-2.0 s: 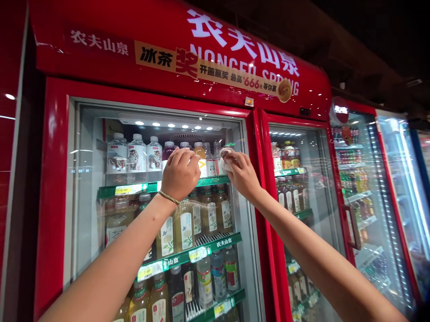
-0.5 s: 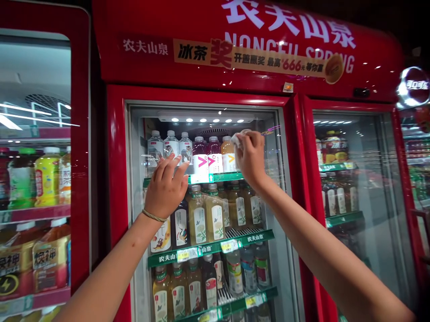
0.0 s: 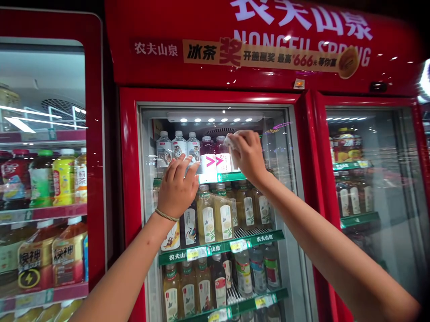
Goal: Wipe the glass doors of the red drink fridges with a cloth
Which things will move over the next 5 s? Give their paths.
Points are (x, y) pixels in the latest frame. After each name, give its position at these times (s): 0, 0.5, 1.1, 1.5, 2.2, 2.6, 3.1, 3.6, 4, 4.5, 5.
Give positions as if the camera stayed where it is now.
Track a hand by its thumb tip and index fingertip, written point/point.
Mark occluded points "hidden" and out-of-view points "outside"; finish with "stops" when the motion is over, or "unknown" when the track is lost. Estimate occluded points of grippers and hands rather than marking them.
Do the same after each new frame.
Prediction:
small white cloth: (230, 144) (213, 145) (209, 138) (199, 150) (170, 148) (159, 139) (145, 144) (153, 150) (151, 165) (170, 167) (166, 174)
left hand: (194, 177)/(201, 164) (194, 177)/(200, 164) (195, 176)/(194, 165) (170, 181)/(170, 167) (157, 187)/(159, 173) (151, 191)/(156, 181) (146, 192)/(153, 186) (133, 195)/(143, 190) (133, 195)/(142, 190) (131, 195)/(133, 182) (140, 197)/(148, 184)
right hand: (231, 147)/(222, 138) (221, 146)/(211, 138) (215, 143)/(206, 138) (203, 151)/(194, 147) (178, 145)/(172, 144) (162, 141)/(156, 139) (153, 140)/(147, 140) (158, 157)/(148, 153) (160, 174)/(146, 168) (169, 180)/(156, 174) (177, 185)/(162, 179)

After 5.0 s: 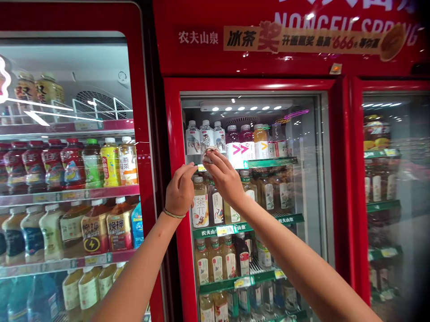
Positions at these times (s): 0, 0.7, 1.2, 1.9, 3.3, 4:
small white cloth: (208, 158) (245, 153) (253, 153) (275, 152) (326, 154) (330, 165)
left hand: (190, 178)/(199, 166) (223, 173)/(230, 161) (240, 172)/(244, 161) (253, 176)/(259, 164) (282, 182)/(291, 168) (280, 182)/(293, 167)
right hand: (218, 168)/(205, 163) (247, 164)/(236, 164) (262, 163)/(252, 163) (280, 161)/(270, 161) (322, 168)/(316, 155) (332, 180)/(322, 169)

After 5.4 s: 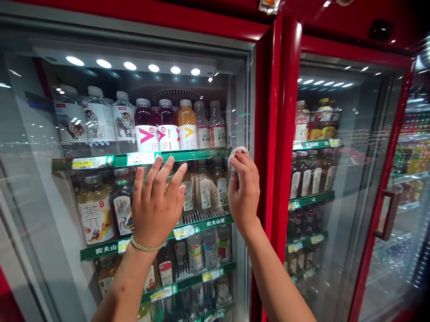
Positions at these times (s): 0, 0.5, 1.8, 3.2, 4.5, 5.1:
small white cloth: (237, 157) (240, 159) (228, 161) (215, 157) (233, 159) (231, 154)
right hand: (241, 176)/(232, 160) (239, 175)/(228, 161) (228, 177)/(215, 164) (219, 180)/(206, 167) (237, 178)/(227, 164) (232, 176)/(220, 162)

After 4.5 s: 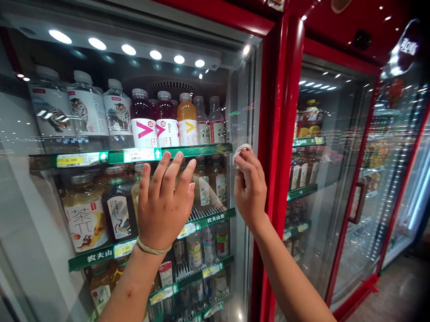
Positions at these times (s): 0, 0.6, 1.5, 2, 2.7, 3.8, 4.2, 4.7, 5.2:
small white cloth: (241, 154) (239, 149) (224, 157) (210, 156) (216, 156) (204, 152) (205, 159) (203, 152) (192, 156)
left hand: (190, 185)/(197, 163) (190, 185)/(196, 162) (189, 185)/(196, 162) (190, 184)/(195, 163) (186, 184)/(186, 161) (182, 184)/(181, 162) (175, 189)/(178, 164) (128, 192)/(127, 160) (128, 194)/(126, 162)
right hand: (244, 173)/(236, 159) (240, 171)/(230, 157) (223, 175)/(211, 161) (217, 175)/(203, 163) (218, 175)/(204, 163) (212, 174)/(196, 163) (210, 176)/(196, 166) (202, 173)/(193, 165) (193, 170)/(184, 161)

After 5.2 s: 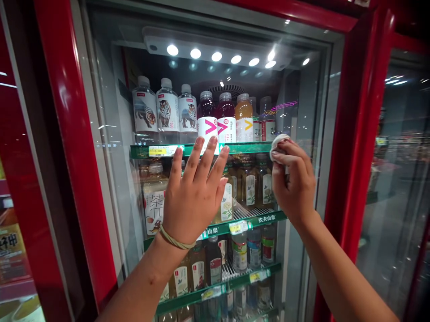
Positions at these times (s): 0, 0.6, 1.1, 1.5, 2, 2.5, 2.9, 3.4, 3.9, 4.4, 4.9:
small white cloth: (279, 146) (279, 144) (289, 146) (286, 142) (283, 148) (285, 140) (271, 147) (273, 142) (265, 148) (273, 142) (266, 153)
right hand: (279, 159)/(271, 151) (281, 161)/(273, 152) (282, 162)/(275, 154) (284, 162)/(275, 154) (280, 162)/(273, 155) (282, 163)/(274, 155) (274, 164)/(265, 157) (270, 161)/(261, 155) (267, 164)/(259, 158) (269, 168)/(261, 160) (266, 169)/(258, 164)

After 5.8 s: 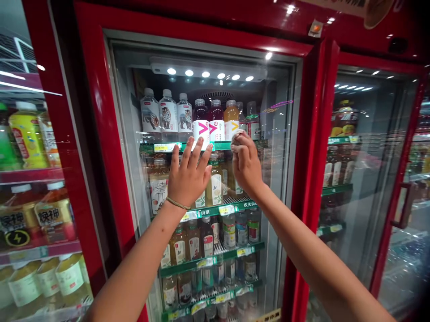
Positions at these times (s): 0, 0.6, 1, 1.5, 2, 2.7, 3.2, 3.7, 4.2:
small white cloth: (238, 141) (236, 140) (232, 139) (212, 158) (225, 152) (227, 148) (214, 158) (233, 147) (215, 150)
left hand: (208, 169)/(214, 145) (206, 166)/(212, 146) (180, 153)/(185, 134) (172, 160)/(178, 141) (170, 161)/(177, 141) stops
right hand: (238, 156)/(230, 152) (234, 155)/(223, 151) (232, 154)/(222, 149) (218, 171)/(207, 167) (223, 166)/(212, 161) (223, 166)/(212, 159) (221, 171)/(210, 164) (230, 159)/(219, 150) (218, 168)/(208, 164)

